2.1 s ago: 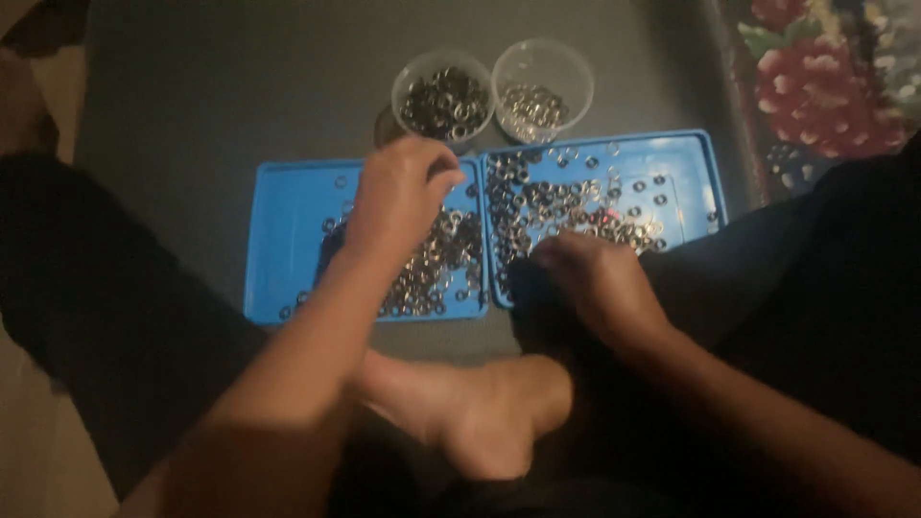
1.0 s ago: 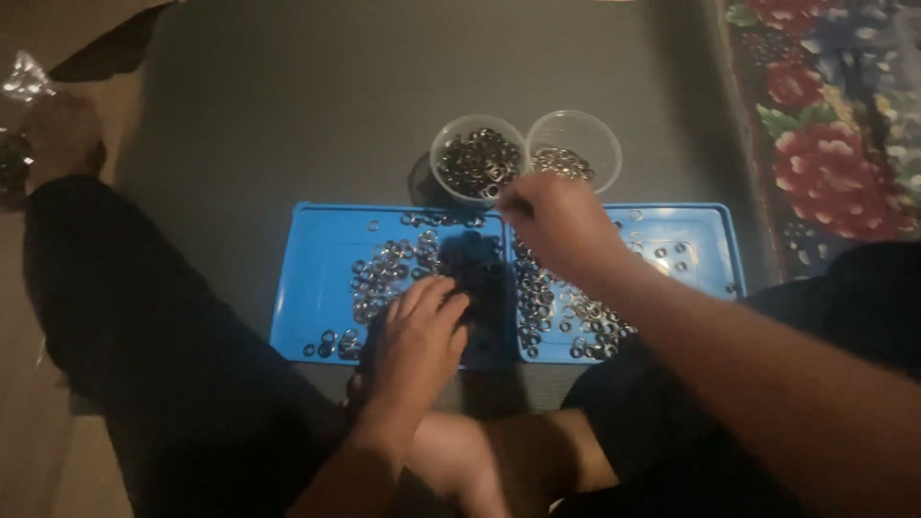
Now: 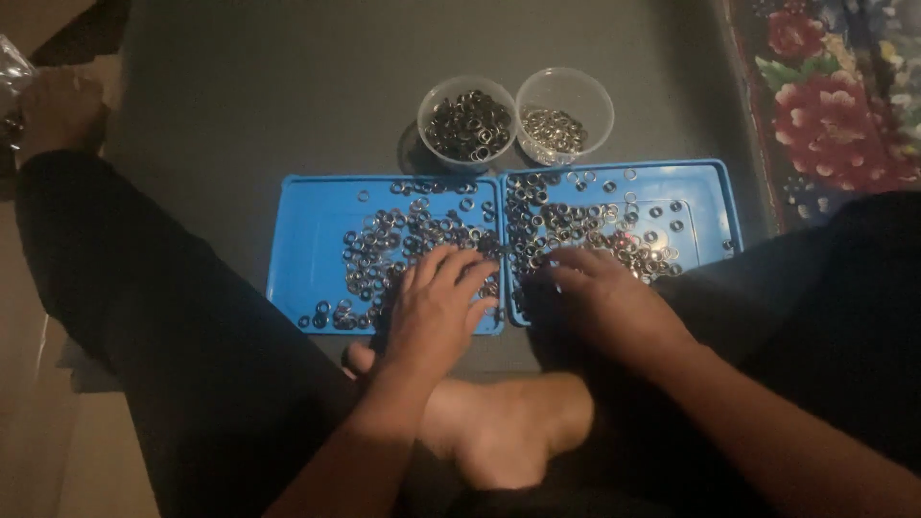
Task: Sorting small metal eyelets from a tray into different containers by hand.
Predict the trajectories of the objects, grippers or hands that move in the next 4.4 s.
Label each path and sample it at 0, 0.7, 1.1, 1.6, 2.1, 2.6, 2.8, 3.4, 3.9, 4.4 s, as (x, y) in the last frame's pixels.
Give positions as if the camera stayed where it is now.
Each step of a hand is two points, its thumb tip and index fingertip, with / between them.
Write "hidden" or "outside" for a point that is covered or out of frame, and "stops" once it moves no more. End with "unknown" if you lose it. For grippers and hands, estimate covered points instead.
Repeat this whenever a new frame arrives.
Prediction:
left hand: (492, 300)/(494, 267) (468, 246)/(459, 247) (460, 159)/(432, 144) (433, 165)/(441, 150) (446, 168)/(417, 149) (450, 161)/(426, 161) (445, 237)/(443, 225) (490, 299)/(483, 286) (482, 289)/(478, 288) (444, 277)/(455, 257)
right hand: (569, 308)/(544, 278) (593, 279)/(577, 267) (587, 277)/(574, 267) (587, 281)/(577, 269) (585, 283)/(578, 273) (581, 284)/(573, 274) (579, 286)/(572, 265) (574, 282)/(566, 276) (577, 278)/(570, 272) (595, 280)/(585, 272)

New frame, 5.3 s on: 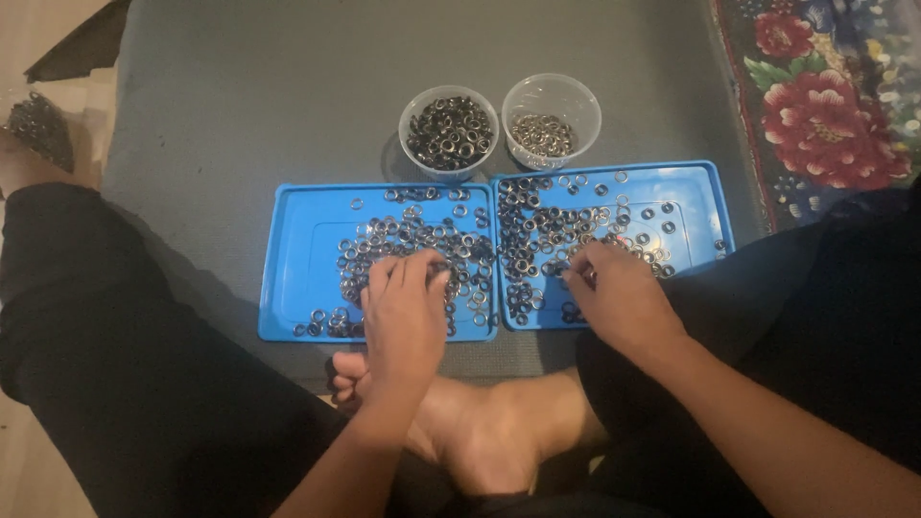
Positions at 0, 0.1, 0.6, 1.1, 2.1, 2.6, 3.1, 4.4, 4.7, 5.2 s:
small handful of metal eyelets: (589, 275) (589, 274) (601, 267) (592, 272) hidden hidden (622, 248) (591, 238) (618, 251) (609, 243)
left hand: (446, 274)/(442, 265) (437, 272)/(441, 265) (401, 268)/(390, 255) (406, 289)/(395, 263) (398, 270)/(397, 254) (435, 269)/(425, 262) (439, 265)/(435, 267) (411, 259)/(408, 243) (407, 259)/(410, 247) (386, 263)/(390, 247)
right hand: (576, 278)/(578, 275) (577, 278)/(582, 273) (586, 271)/(586, 262) (578, 278)/(578, 267) (585, 278)/(573, 266) (631, 234)/(637, 214) (596, 255)/(607, 250) (572, 243)/(574, 233) (605, 199)/(602, 219) (609, 214)/(602, 217)

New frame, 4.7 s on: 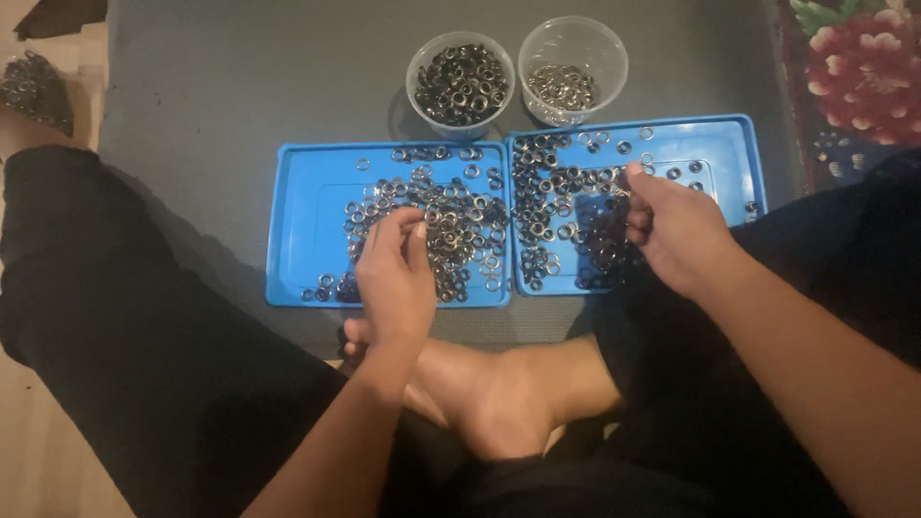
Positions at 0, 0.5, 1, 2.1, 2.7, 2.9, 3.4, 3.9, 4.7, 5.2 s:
left hand: (419, 228)/(422, 216) (398, 232)/(402, 216) (388, 235)/(385, 215) (405, 236)/(396, 219) (416, 240)/(396, 232) (391, 241)/(388, 230) (410, 238)/(401, 230) (413, 239)/(384, 236) (413, 224)/(337, 231) (377, 216)/(305, 239)
right hand: (632, 163)/(627, 186) (635, 180)/(627, 184) (640, 189)/(614, 186) stops

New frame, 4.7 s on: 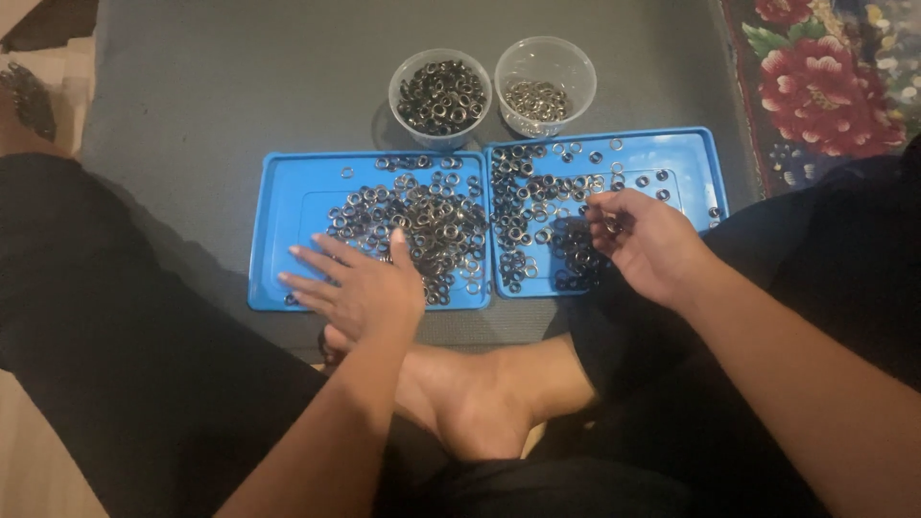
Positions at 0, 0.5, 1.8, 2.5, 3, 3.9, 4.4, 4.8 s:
left hand: (393, 232)/(316, 239) (357, 224)/(283, 247) (405, 218)/(325, 208) (422, 213)/(365, 191) (442, 239)/(429, 221) (476, 243)/(443, 214) (485, 203)/(462, 201) (455, 204)/(450, 208)
right hand: (610, 201)/(587, 197) (611, 200)/(587, 196) (611, 199)/(587, 195) (610, 197)/(586, 194) (608, 201)/(586, 196) (607, 200)/(587, 196) (608, 198)/(585, 194) (581, 217)/(583, 219)

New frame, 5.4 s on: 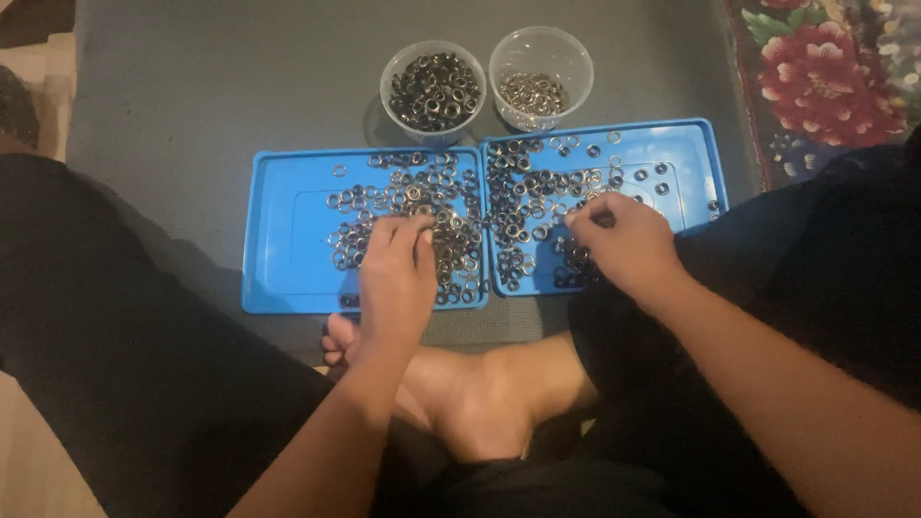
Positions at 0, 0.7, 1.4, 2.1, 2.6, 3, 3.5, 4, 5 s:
left hand: (426, 235)/(429, 226) (442, 242)/(432, 236) (423, 239)/(409, 232) (414, 233)/(396, 232) (446, 250)/(431, 244) (403, 235)/(395, 231) (400, 239)/(392, 239) (393, 234)/(391, 223) (443, 245)/(427, 233)
right hand: (575, 222)/(582, 222) (590, 205)/(584, 200) (578, 231)/(593, 219) (571, 240)/(576, 232) (580, 239)/(585, 231) (588, 234)/(600, 225) (590, 218)/(601, 214) (589, 221)/(593, 218) (579, 220)/(582, 215)

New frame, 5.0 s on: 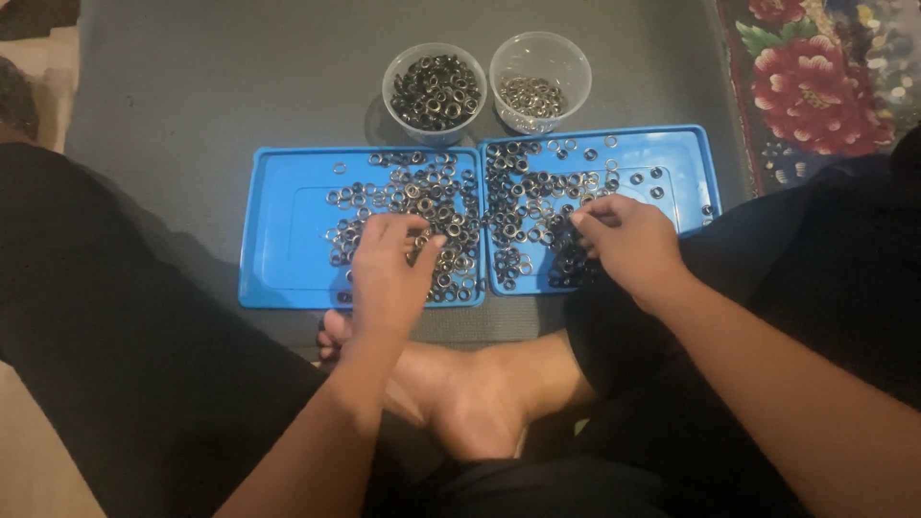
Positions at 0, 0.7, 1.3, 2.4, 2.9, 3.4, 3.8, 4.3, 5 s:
left hand: (441, 242)/(425, 230) (439, 204)/(425, 201) (430, 206)/(412, 205) (414, 197)/(407, 195) (387, 208)/(397, 200) (376, 222)/(396, 217) (428, 222)/(409, 215) (393, 210)/(391, 214) (434, 219)/(430, 227)
right hand: (577, 219)/(580, 214) (575, 218)/(576, 209) (574, 217)/(578, 205) (589, 197)/(588, 188) (616, 200)/(592, 175) (599, 199)/(580, 197) (570, 217)/(569, 221) (576, 214)/(575, 220) (577, 211)/(574, 217)

